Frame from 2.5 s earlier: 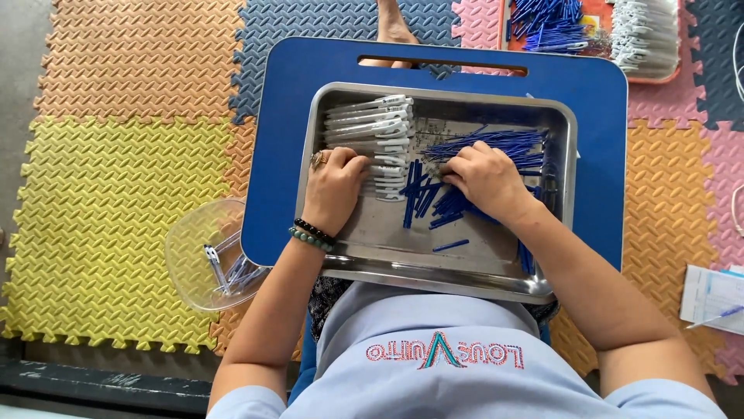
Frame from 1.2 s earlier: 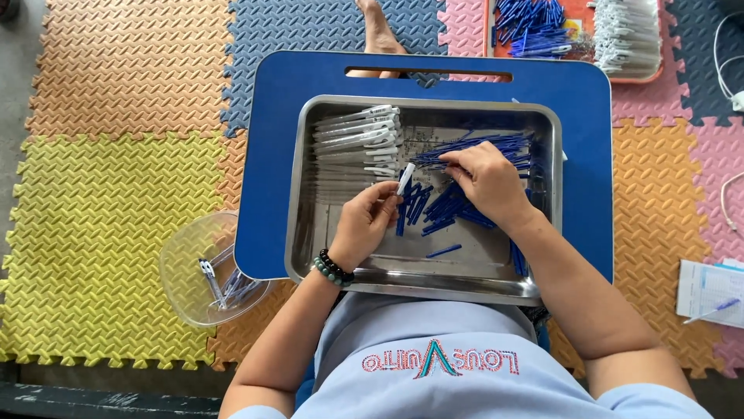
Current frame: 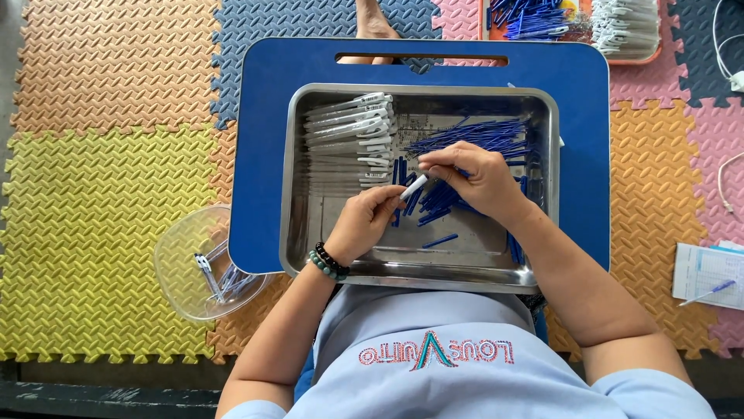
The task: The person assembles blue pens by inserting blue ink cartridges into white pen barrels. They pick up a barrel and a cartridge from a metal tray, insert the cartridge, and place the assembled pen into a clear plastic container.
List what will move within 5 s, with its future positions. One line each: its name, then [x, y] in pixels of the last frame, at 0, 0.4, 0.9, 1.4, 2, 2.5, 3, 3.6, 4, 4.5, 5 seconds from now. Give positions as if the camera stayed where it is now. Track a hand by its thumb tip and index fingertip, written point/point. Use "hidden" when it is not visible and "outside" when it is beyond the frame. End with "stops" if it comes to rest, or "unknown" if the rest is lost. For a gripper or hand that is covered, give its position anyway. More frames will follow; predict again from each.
white pen barrel: [409, 191] [409, 191] [409, 191] [409, 191] [395, 184] [396, 184] [395, 184] [410, 194] [400, 182] [365, 175] [76, 257]
short blue pen plunger: hidden hidden hidden hidden hidden hidden hidden hidden hidden [459, 218] [474, 191]
left hand: [394, 200]/[405, 189] [396, 203]/[406, 193] [396, 202]/[408, 194] [396, 203]/[408, 194] [391, 195]/[398, 182] [393, 197]/[397, 179] [392, 198]/[396, 180] [400, 206]/[409, 189] [397, 197]/[403, 175] [373, 182]/[357, 141] [93, 256]/[96, 250]
right hand: [428, 168]/[419, 161] [429, 170]/[421, 154] [429, 165]/[424, 147] [427, 170]/[421, 147] [477, 156]/[481, 150] [476, 153]/[479, 151] [480, 140]/[474, 142] [469, 138]/[467, 137] [455, 203]/[448, 193] [468, 222]/[469, 215] [482, 201]/[478, 187]

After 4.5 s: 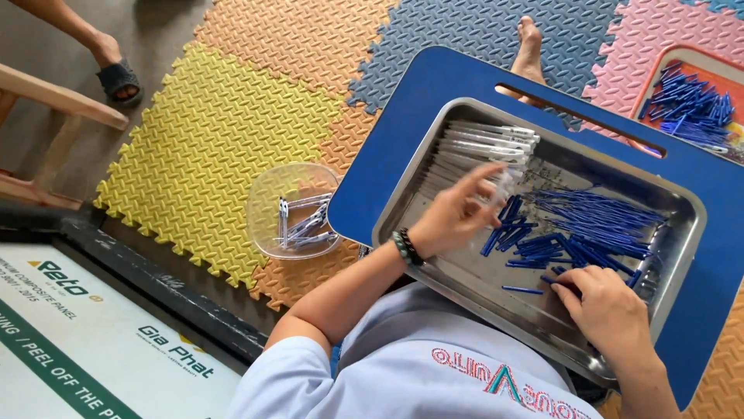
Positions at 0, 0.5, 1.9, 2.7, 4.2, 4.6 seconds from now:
white pen barrel: [494, 200] [219, 157] [229, 200] [239, 203] [510, 212] [507, 219]
short blue pen plunger: [551, 282] [581, 263] [563, 277] [564, 276] [615, 237] [577, 220]
clear plastic container: [294, 212] [294, 212] [258, 162] [256, 157] [273, 157] [273, 157]
left hand: [498, 210]/[504, 168] [230, 163]/[233, 159] [252, 195]/[241, 214] [250, 196]/[247, 207] [514, 219]/[523, 182] [511, 220]/[518, 195]
right hand: [559, 289]/[562, 283] [587, 276]/[587, 261] [572, 292]/[567, 275] [573, 288]/[571, 276] [611, 238]/[600, 221] [584, 234]/[583, 215]

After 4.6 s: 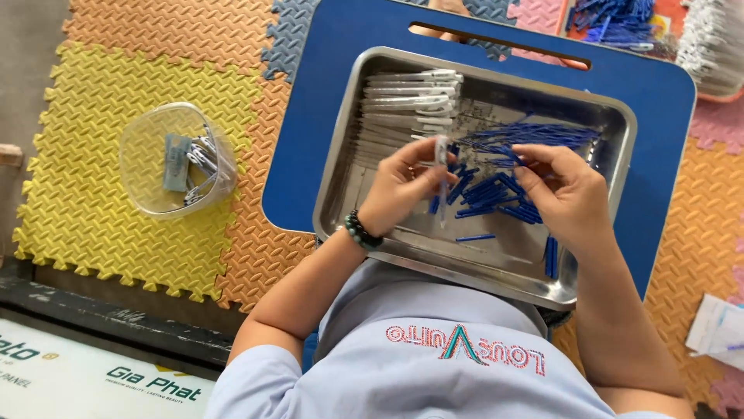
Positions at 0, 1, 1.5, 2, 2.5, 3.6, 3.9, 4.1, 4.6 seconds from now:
white pen barrel: [442, 172] [436, 172] [443, 182] [444, 181] [447, 176] [448, 184] [452, 191] stops
short blue pen plunger: [510, 157] [504, 163] [505, 163] [514, 173] [511, 169] [505, 156] [503, 155] stops
left hand: [445, 173]/[448, 143] [433, 155]/[436, 131] [446, 170]/[450, 147] [448, 171]/[449, 146] [449, 176]/[452, 148] [454, 186]/[460, 161] [455, 196]/[465, 167] [455, 199]/[467, 169] [456, 202]/[468, 172]
right hand: [519, 170]/[515, 150] [519, 158]/[523, 154] [521, 153]/[521, 148] [524, 153]/[527, 142] [520, 151]/[523, 139] [518, 135]/[522, 129] [518, 136]/[522, 130] [518, 138]/[520, 132] [512, 141]/[515, 135]

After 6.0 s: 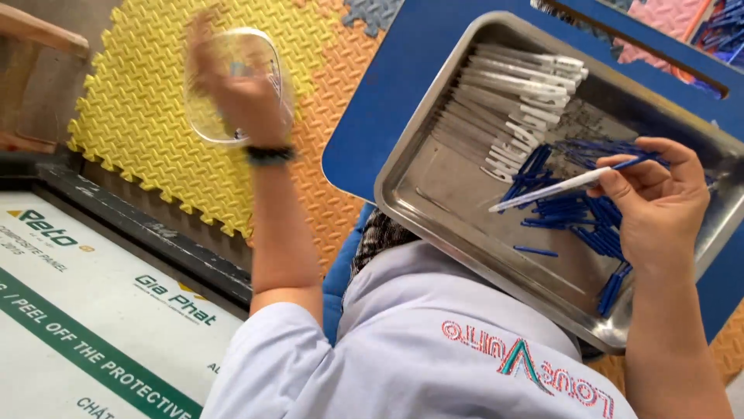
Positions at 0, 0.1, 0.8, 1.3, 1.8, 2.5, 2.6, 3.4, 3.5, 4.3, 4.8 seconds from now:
white pen barrel: [556, 189] [556, 187] [549, 193] [549, 193] [552, 194] [568, 185] [562, 189] [547, 192] [547, 192] [547, 194] [263, 93]
short blue pen plunger: [634, 162] [633, 159] [627, 166] [626, 167] [626, 164] [625, 162] [617, 168] [595, 173] [593, 172] hidden hidden
left hand: [246, 70]/[211, 57] [227, 76]/[155, 87] [276, 147]/[252, 150] [269, 141]/[237, 140] [249, 114]/[203, 134] [545, 201]/[564, 189] [537, 203]/[554, 192] [530, 205]/[538, 191] [531, 203]/[539, 191] [532, 208]/[541, 194] [261, 85]/[258, 84]
right hand: [602, 168]/[636, 144] [602, 169]/[636, 145] [595, 176]/[623, 152] [593, 177]/[620, 154] [596, 175]/[623, 145] [632, 159]/[637, 135] [642, 155]/[636, 143] [605, 163]/[596, 162] [602, 164]/[593, 164] [592, 170]/[581, 173] [610, 163]/[609, 135]

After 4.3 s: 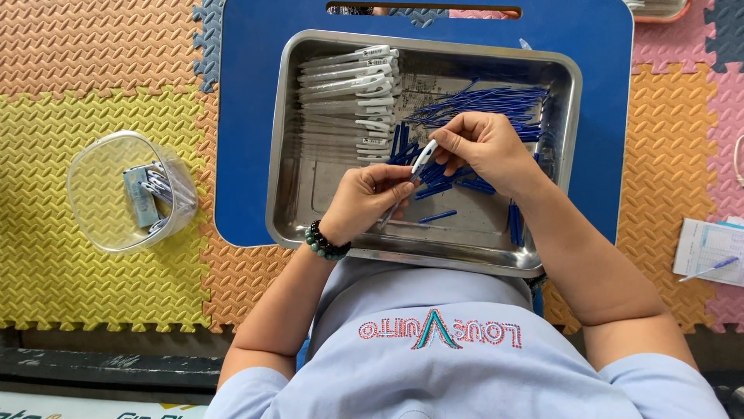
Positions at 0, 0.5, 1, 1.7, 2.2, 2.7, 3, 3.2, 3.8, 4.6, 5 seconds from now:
white pen barrel: [416, 170] [141, 197] [153, 221] hidden hidden hidden hidden hidden hidden hidden hidden
white pen barrel: hidden hidden hidden hidden hidden [357, 164] [369, 143] [387, 141] [398, 145] [407, 154] [405, 152]
left hand: [412, 187]/[415, 171] [135, 192]/[132, 192] [158, 235]/[160, 226] [134, 163]/[112, 148] [353, 166]/[356, 156] [352, 174]/[349, 159] [367, 162]/[365, 144] [402, 155]/[400, 142] [401, 153]/[406, 140] [404, 162]/[408, 141] [400, 162]/[407, 138]
right hand: [436, 134]/[432, 139] [439, 124]/[434, 98] [434, 129]/[425, 118] [437, 133]/[435, 129] [429, 147]/[432, 135] [429, 134]/[428, 127] [428, 132]/[427, 123] [420, 141]/[419, 129] [424, 130]/[429, 123] [422, 138]/[421, 133] [434, 132]/[430, 124]

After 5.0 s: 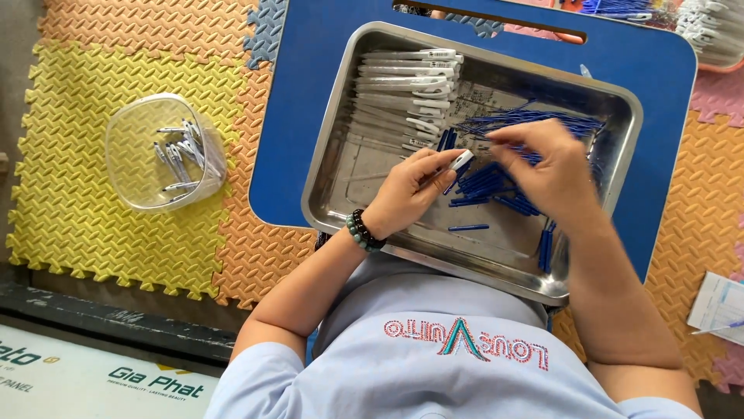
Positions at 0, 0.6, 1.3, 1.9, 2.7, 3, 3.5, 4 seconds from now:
white pen barrel: [457, 164] [451, 157] [455, 162] [456, 159] [431, 155] [428, 155] [433, 156] [456, 170]
thin blue ink cartridge: hidden [527, 147] [497, 149] [473, 141] hidden hidden hidden hidden
short blue pen plunger: hidden hidden hidden hidden hidden hidden [478, 176] [484, 153]
left hand: [450, 173]/[460, 151] [445, 168]/[456, 148] [452, 173]/[465, 148] [452, 171]/[462, 141] [425, 141]/[412, 100] [420, 141]/[407, 103] [435, 149]/[429, 112] [454, 180]/[462, 150]
right hand: [491, 150]/[489, 141] [546, 152]/[551, 148] [532, 150]/[524, 141] [502, 141]/[493, 127] [487, 173]/[494, 161] [487, 176]/[497, 168] [484, 171]/[490, 168] [505, 154]/[500, 151]

